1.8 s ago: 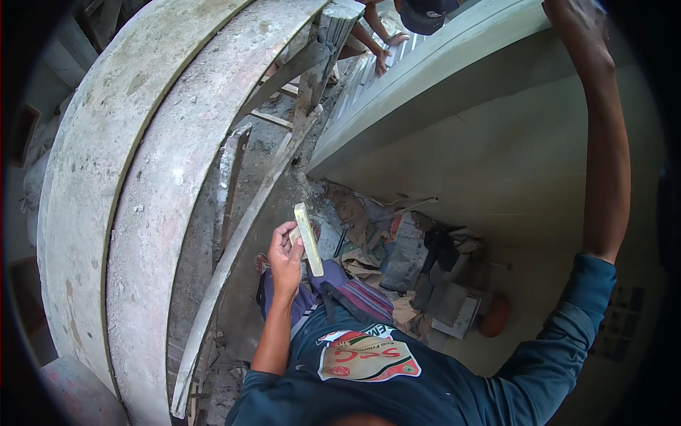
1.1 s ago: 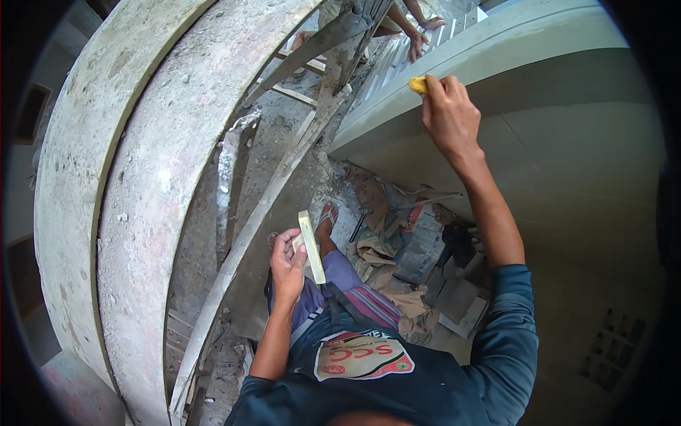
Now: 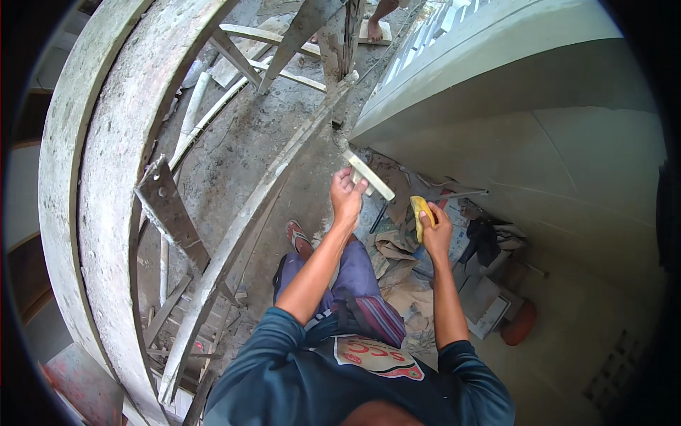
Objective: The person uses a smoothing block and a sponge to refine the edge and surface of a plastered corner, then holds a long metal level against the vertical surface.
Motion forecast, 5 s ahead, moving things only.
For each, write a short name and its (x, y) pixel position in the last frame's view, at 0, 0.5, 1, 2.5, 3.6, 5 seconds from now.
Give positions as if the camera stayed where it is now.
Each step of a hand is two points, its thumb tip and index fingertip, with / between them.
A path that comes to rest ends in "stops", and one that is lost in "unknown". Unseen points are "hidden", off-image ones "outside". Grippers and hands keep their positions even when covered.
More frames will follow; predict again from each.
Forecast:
pale rectangular smoothing block with handle: (368, 177) (486, 102) (454, 105) (377, 120) (344, 189) (333, 223)
yellow sponge: (421, 215) (454, 250) (460, 247) (382, 151) (374, 179) hidden
left hand: (364, 177)/(351, 165) (486, 107)/(463, 95) (441, 116)/(437, 90) (369, 126)/(372, 110) (340, 188)/(338, 176) (338, 218)/(336, 206)
right hand: (423, 211)/(429, 202) (454, 244)/(459, 237) (460, 240)/(462, 234) (387, 161)/(384, 151) (378, 175)/(383, 163) unknown

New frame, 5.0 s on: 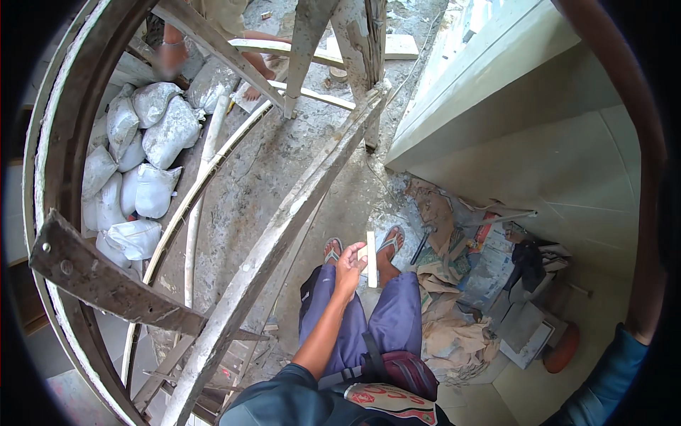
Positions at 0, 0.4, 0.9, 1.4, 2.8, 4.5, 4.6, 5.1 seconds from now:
pale rectangular smoothing block with handle: (370, 259) (355, 277) (357, 282) (359, 266) (359, 272) (356, 272) stops
yellow sponge: hidden (434, 129) (432, 138) hidden (419, 207) (388, 160) (390, 158) (384, 159)
left hand: (375, 253)/(373, 239) (354, 274)/(350, 262) (353, 280)/(350, 267) (359, 264)/(357, 250) (354, 269)/(352, 257) (353, 270)/(350, 264) stops

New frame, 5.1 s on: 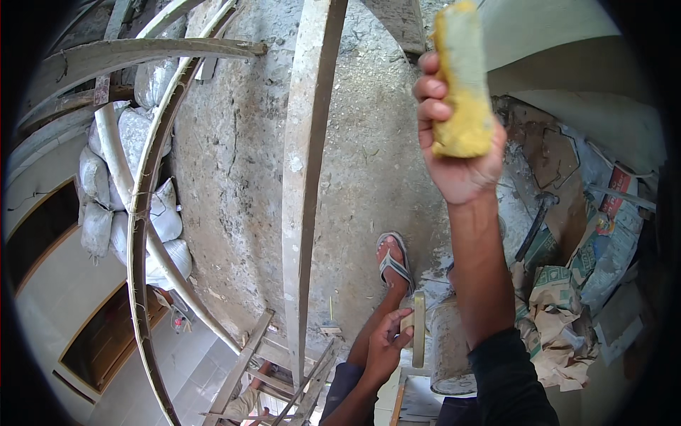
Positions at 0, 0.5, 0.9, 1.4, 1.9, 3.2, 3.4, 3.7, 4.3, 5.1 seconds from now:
pale rectangular smoothing block with handle: (417, 329) (421, 332) (420, 331) (416, 328) (415, 348) hidden hidden hidden hidden hidden
yellow sponge: (462, 82) (498, 77) (473, 113) (564, 70) (537, 82) hidden hidden hidden hidden hidden
left hand: (413, 326)/(410, 309) (416, 329)/(413, 312) (414, 330)/(411, 312) (412, 325)/(412, 308) (411, 350)/(408, 324) unknown
right hand: (484, 87)/(448, 46) (501, 86)/(477, 51) (482, 109)/(476, 101) (582, 81)/(581, 63) (551, 86)/(553, 80) unknown

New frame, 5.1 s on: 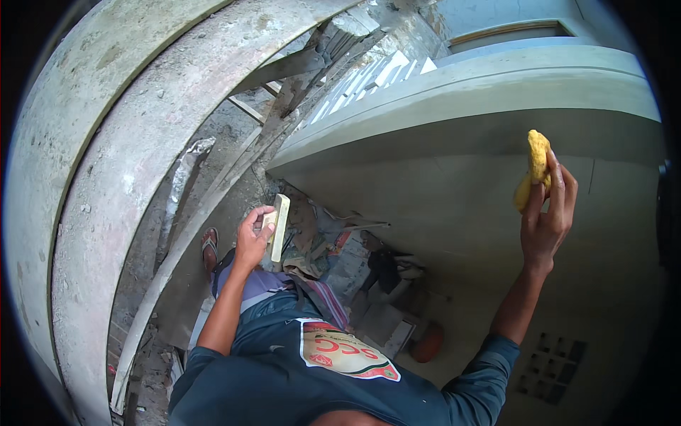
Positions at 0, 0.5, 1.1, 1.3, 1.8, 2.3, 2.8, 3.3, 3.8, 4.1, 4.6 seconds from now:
pale rectangular smoothing block with handle: (278, 227) (276, 229) (263, 243) (239, 267) (256, 257) (287, 216) (295, 158) (503, 99) outside hidden hidden
yellow sponge: (534, 168) (589, 196) (316, 172) (301, 161) (341, 139) (513, 129) (371, 316) (371, 282) (326, 222) (308, 229) (289, 285)
left hand: (272, 223)/(273, 208) (267, 225)/(266, 210) (257, 237)/(255, 222) (238, 259)/(233, 245) (255, 247)/(251, 233) (284, 209)/(285, 195) (293, 148)/(294, 141) (512, 86)/(514, 76) unknown
right hand: (545, 174)/(551, 148) (594, 177)/(604, 157) (326, 172)/(323, 163) (281, 156)/(281, 154) (315, 135)/(316, 133) (528, 132)/(521, 109) (370, 311)/(369, 305) (370, 278)/(368, 272) (325, 222)/(316, 216) (306, 230)/(297, 221) (286, 286)/(284, 270)

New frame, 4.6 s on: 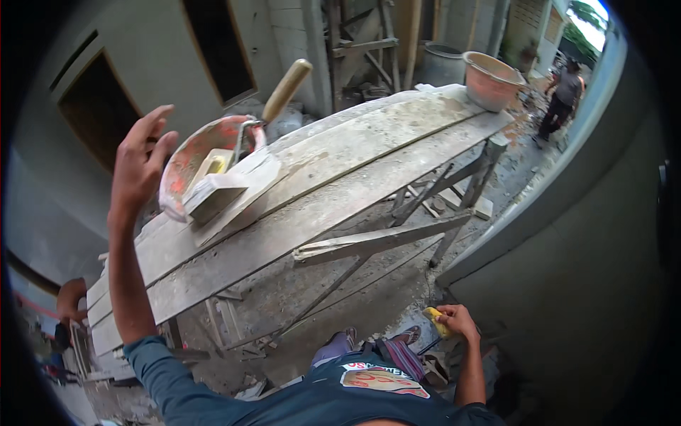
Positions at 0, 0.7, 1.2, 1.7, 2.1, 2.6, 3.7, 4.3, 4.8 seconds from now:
yellow sponge: (437, 322) (416, 170) (220, 147) (223, 129) (223, 129) hidden hidden hidden hidden
left hand: (169, 132)/(169, 106) (314, 362)/(323, 339) (302, 363)/(295, 349) (336, 398)/(329, 395) (338, 391)/(332, 391) (305, 392)/(315, 396) outside outside outside
right hand: (437, 316)/(439, 306) (424, 164)/(425, 126) (209, 140)/(204, 132) unknown

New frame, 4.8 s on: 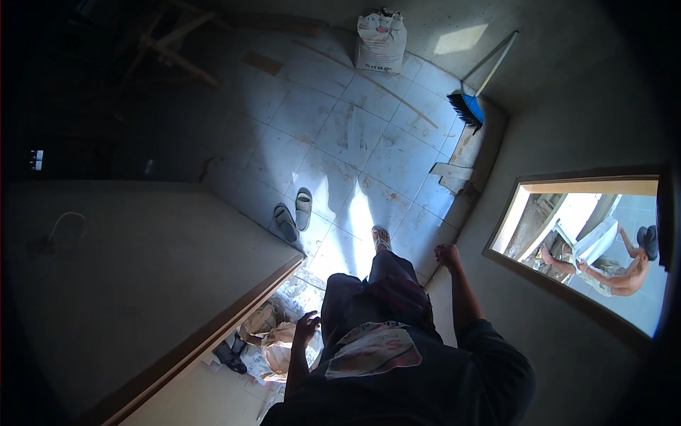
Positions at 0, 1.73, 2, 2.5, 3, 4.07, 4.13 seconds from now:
long thin straightedge strip: (373, 82) (379, 95) (369, 82) (345, 101) (327, 138) (386, 66) (377, 71)
left hand: (318, 316)/(317, 309) (362, 244)/(357, 234) (381, 257)/(371, 257) (378, 231)/(363, 221) (372, 202)/(353, 193) (363, 247)/(357, 246) (368, 260)/(364, 259)
right hand: (436, 247)/(434, 248) (424, 134)/(424, 129) (413, 132)/(414, 132) (364, 118)/(361, 122) (334, 149)/(334, 159) (432, 103)/(433, 100) (440, 101)/(441, 100)

